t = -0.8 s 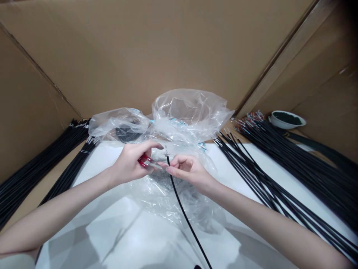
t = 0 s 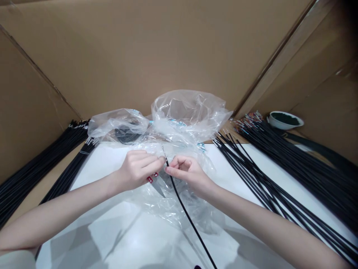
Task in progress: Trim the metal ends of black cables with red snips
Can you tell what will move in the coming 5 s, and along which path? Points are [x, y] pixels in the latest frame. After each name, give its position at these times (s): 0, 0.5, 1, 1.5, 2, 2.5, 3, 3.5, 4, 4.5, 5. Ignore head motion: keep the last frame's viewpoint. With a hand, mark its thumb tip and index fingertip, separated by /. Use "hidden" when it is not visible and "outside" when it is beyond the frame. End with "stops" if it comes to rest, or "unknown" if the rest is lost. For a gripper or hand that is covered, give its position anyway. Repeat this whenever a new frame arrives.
red snips: [153, 181] [154, 171] [143, 161] [153, 160] [148, 159] [152, 159] [149, 160] [149, 160] [154, 158] [152, 159] [150, 159]
left hand: [160, 164]/[164, 164] [160, 164]/[160, 163] [148, 165]/[141, 162] [156, 166]/[146, 165] [154, 164]/[145, 166] [157, 162]/[148, 165] [155, 163]/[146, 164] [155, 163]/[146, 165] [158, 161]/[149, 164] [156, 162]/[148, 164] [155, 163]/[147, 164]
right hand: [165, 170]/[172, 171] [166, 169]/[174, 171] [164, 169]/[171, 170] [161, 172]/[169, 173] [162, 169]/[169, 172] [160, 168]/[166, 173] [161, 167]/[166, 173] [162, 166]/[166, 171] [160, 166]/[163, 172] stops

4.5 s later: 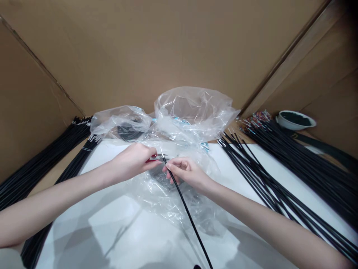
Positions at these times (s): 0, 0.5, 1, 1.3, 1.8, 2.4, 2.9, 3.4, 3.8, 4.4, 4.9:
red snips: [154, 158] [152, 157] [153, 157] [154, 156] [152, 157] [147, 156] [151, 160] [152, 159] [152, 159] [152, 155] [152, 156]
right hand: [165, 164]/[164, 172] [169, 163]/[165, 170] [168, 161]/[166, 168] [166, 162]/[164, 170] [167, 162]/[164, 171] [169, 161]/[164, 167] [167, 163]/[163, 168] [167, 163]/[164, 169] [166, 162]/[162, 168] [165, 161]/[161, 164] [164, 162]/[163, 168]

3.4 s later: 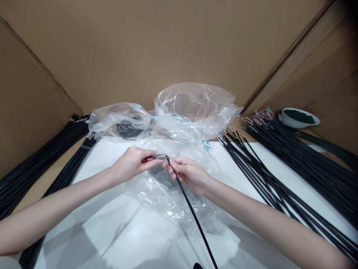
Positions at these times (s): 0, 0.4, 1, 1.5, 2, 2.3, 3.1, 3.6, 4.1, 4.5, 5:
left hand: [160, 163]/[152, 165] [160, 161]/[150, 167] [161, 156]/[148, 162] [162, 159]/[150, 162] [163, 160]/[149, 163] [163, 159]/[148, 164] [160, 159]/[147, 162] [163, 158]/[150, 164] [160, 159]/[148, 161] [163, 160]/[150, 164] [160, 156]/[149, 161]

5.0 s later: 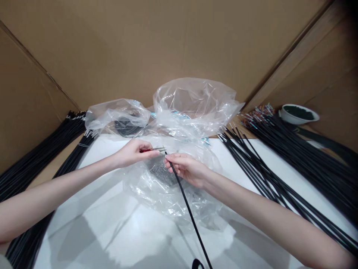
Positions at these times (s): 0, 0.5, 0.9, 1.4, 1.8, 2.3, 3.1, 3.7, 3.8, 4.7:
black cable with metal end: [189, 209] [191, 210] [192, 209] [196, 210] [197, 210] [203, 209] [199, 208] [193, 208] [193, 208] [188, 208]
right hand: [165, 158]/[165, 162] [164, 159]/[170, 165] [163, 160]/[171, 167] [163, 161]/[171, 167] [161, 162]/[171, 168] [161, 160]/[173, 166] [165, 156]/[174, 163] [167, 159]/[170, 162] [167, 160]/[170, 162] [167, 157]/[167, 162]

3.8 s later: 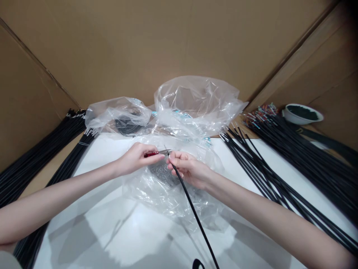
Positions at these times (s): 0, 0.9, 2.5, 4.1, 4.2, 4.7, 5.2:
red snips: [156, 153] [155, 153] [140, 152] [50, 176] [47, 177] [23, 191] [81, 182]
black cable with metal end: [194, 210] [189, 209] [202, 222] hidden hidden hidden hidden
black cable with metal end: hidden hidden hidden hidden hidden [3, 230] [83, 217]
left hand: [164, 157]/[151, 162] [163, 157]/[152, 161] [148, 156]/[140, 163] [66, 175]/[46, 185] [62, 179]/[46, 188] [44, 189]/[40, 197] unknown
right hand: [168, 160]/[171, 162] [168, 157]/[168, 163] [170, 177]/[184, 174] [263, 127]/[262, 118] [229, 151]/[240, 131] [169, 191]/[157, 184] [163, 193]/[140, 185]

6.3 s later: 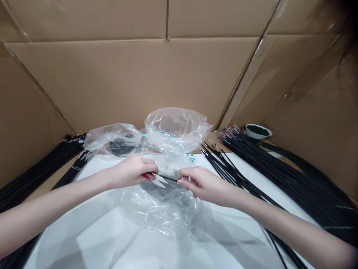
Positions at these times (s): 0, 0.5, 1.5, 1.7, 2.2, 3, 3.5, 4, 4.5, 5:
red snips: [153, 178] [135, 156] [144, 164] [149, 176] [147, 181] [144, 157] [149, 169] [148, 173] [148, 158] [146, 174]
black cable with metal end: [175, 181] [166, 173] [174, 181] [175, 180] [202, 205] [197, 205] [195, 203] [195, 203] [201, 197] [187, 212]
left hand: [150, 173]/[155, 178] [146, 155]/[145, 153] [153, 164]/[151, 165] [153, 170]/[154, 168] [151, 170]/[154, 169] [156, 159]/[152, 158] [155, 166]/[155, 166] [152, 168]/[154, 167] [155, 157]/[152, 153] [150, 172]/[150, 169]
right hand: [179, 182]/[179, 187] [164, 176]/[169, 177] [160, 168]/[163, 171] [160, 167]/[164, 169] [157, 174]/[160, 174] [158, 170]/[165, 170] [160, 166]/[165, 167] [161, 165]/[160, 169] [156, 159]/[158, 163] [156, 165]/[157, 169]

